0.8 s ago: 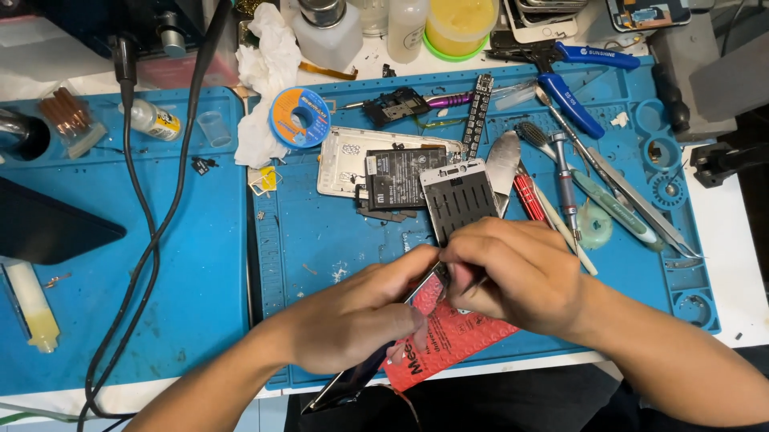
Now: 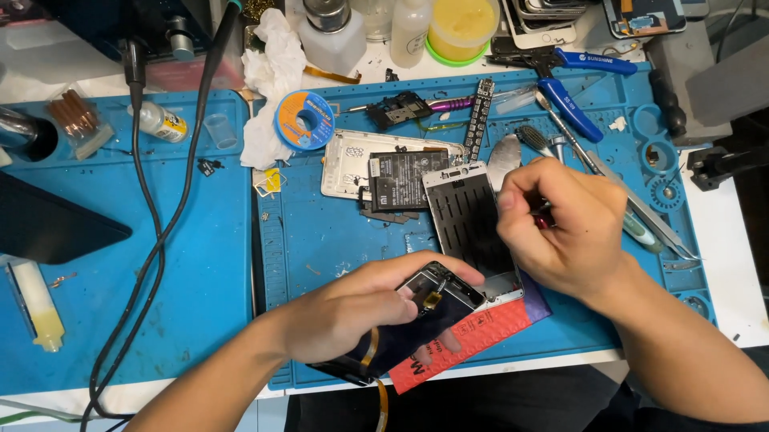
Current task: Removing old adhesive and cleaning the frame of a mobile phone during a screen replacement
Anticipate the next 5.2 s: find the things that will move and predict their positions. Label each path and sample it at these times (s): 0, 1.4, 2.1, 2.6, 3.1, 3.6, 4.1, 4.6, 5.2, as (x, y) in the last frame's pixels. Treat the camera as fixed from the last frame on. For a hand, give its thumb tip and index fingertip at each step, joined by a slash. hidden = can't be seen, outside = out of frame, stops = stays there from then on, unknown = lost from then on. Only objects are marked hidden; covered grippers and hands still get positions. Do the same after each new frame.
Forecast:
black phone display with orange flex cable: (402, 324) (390, 308) (394, 308) (422, 311) (429, 312) (423, 321) (429, 305) (416, 286) (382, 283)
straight metal tweezers: (541, 208) (531, 240) (529, 234) (531, 249) (534, 254) (527, 250) (540, 237) (536, 237) (506, 222)
left hand: (421, 307)/(481, 285) (397, 268)/(457, 247) (408, 247)/(464, 249) (412, 258)/(421, 229) (403, 247)/(407, 245) (382, 234)/(391, 241) (396, 235)/(397, 196) (430, 274)/(433, 215) (402, 236)/(401, 191)
right hand: (509, 189)/(514, 207) (472, 283)/(470, 265) (475, 278)/(477, 257) (490, 286)/(458, 264) (500, 283)/(459, 268) (489, 271)/(459, 266) (494, 258)/(465, 247) (488, 248)/(458, 225) (506, 216)/(465, 158)

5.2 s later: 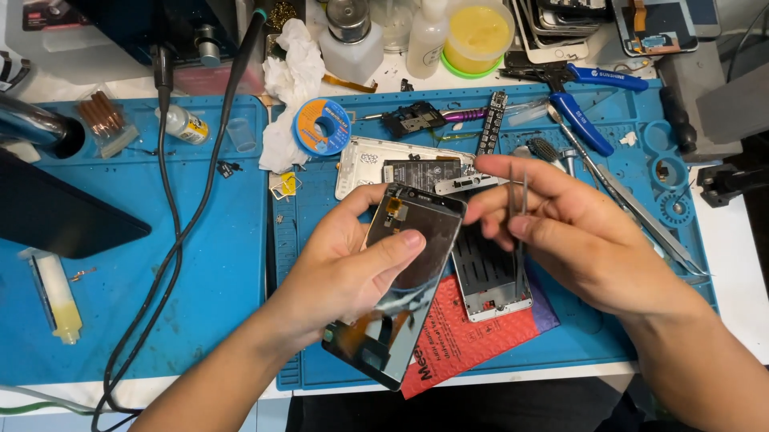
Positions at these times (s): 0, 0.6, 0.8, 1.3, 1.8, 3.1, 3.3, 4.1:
black phone display with orange flex cable: (394, 286) (384, 269) (382, 269) (381, 268) (382, 269) (382, 267) (382, 267) (371, 239)
straight metal tweezers: (518, 230) (517, 210) (502, 221) (513, 214) (517, 216) (498, 261) (504, 242) hidden
left hand: (416, 241)/(415, 197) (401, 223)/(399, 173) (399, 220)/(403, 188) (396, 219)/(399, 185) (399, 219)/(399, 177) (397, 221)/(391, 189) (397, 219)/(394, 187) (370, 193)/(362, 155)
right hand: (518, 224)/(479, 166) (504, 217)/(476, 179) (495, 234)/(460, 211) (486, 240)/(454, 218) (501, 227)/(454, 221) (473, 285)/(457, 262) (471, 261)/(460, 234) (491, 246)/(478, 248)

